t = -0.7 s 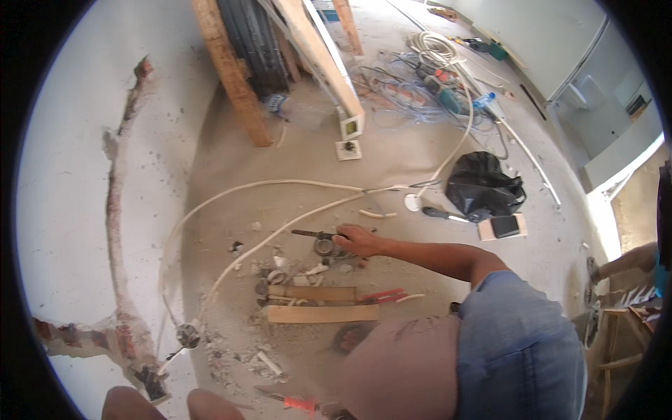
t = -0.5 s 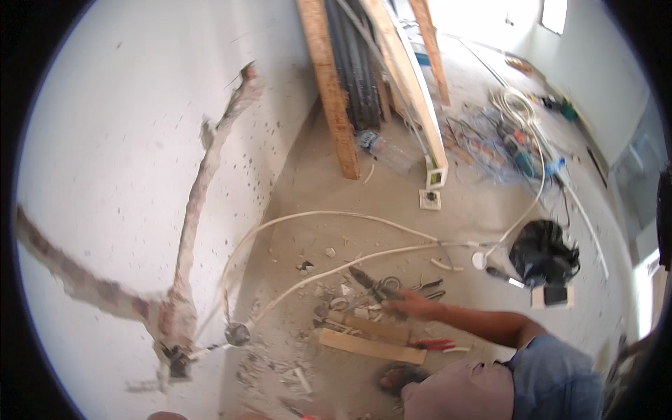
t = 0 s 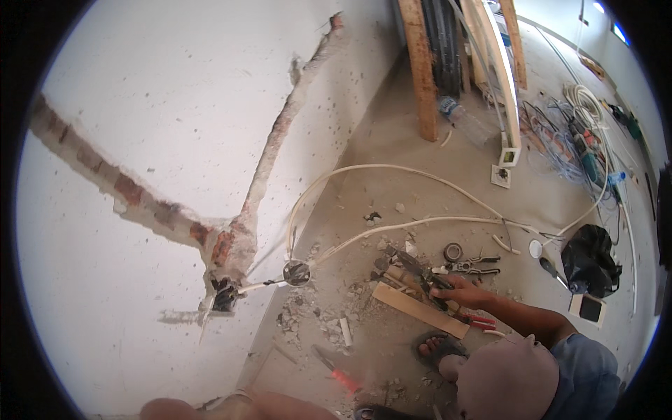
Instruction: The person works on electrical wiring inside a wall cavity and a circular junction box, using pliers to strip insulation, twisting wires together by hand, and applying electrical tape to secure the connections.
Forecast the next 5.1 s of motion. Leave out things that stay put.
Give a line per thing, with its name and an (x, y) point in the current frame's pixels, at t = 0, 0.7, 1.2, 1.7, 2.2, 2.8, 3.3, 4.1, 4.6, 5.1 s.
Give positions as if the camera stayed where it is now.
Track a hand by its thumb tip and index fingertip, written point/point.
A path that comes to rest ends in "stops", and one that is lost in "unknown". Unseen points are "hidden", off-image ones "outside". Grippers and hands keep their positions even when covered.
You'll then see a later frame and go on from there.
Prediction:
green-and-black-handled pliers: (425, 276) (417, 313) (465, 283) (494, 286) (481, 316) stops
cutting pliers with black-and-white handles: (469, 267) (469, 267) (469, 267) (469, 267) (461, 272) (428, 277) (389, 296) (401, 270) (406, 300) (390, 295)
left hand: outside (301, 275)/(300, 267) (315, 290)/(326, 288) (295, 271)/(302, 271) (352, 298)/(350, 305) (306, 274)/(302, 266) (306, 264)/(303, 262) (288, 307)/(297, 306) (306, 274)/(303, 270) (302, 283)/(298, 274)
right hand: (431, 288)/(428, 283) (420, 316)/(417, 297) (467, 296)/(469, 269) (493, 306)/(493, 287) (482, 282)/(480, 267) (446, 287)/(448, 286) (406, 281)/(401, 289) (416, 279)/(412, 283) (418, 301)/(417, 302) (410, 301)/(407, 303)

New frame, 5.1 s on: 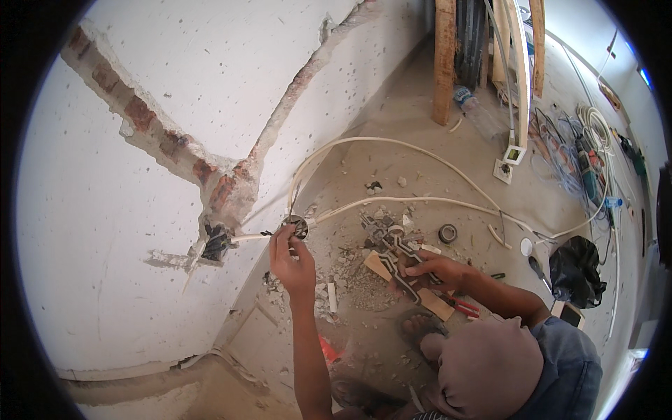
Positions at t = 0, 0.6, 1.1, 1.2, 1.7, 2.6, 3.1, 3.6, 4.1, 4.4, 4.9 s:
cutting pliers with black-and-white handles: (396, 250) (338, 200) (329, 189) (336, 168) (347, 169) (323, 194) (307, 210) (306, 212) (307, 213) (305, 207) (308, 203)
left hand: (295, 236)/(293, 226) (299, 218)/(301, 222) (298, 218)/(301, 220) (298, 219)/(301, 221) (301, 219)/(301, 217) (299, 218)/(300, 216) (297, 220)/(300, 224) (296, 222)/(297, 225) (300, 223)/(300, 226) (320, 211)/(304, 228) (318, 210)/(303, 235)
right hand: (404, 268)/(400, 270) (359, 215)/(352, 197) (337, 209)/(327, 193) (346, 196)/(338, 190) (356, 194)/(355, 191) (344, 210)/(343, 199) (336, 219)/(324, 203) (335, 221)/(326, 208) (331, 219)/(324, 210) (327, 213)/(325, 205) (322, 215)/(324, 210)

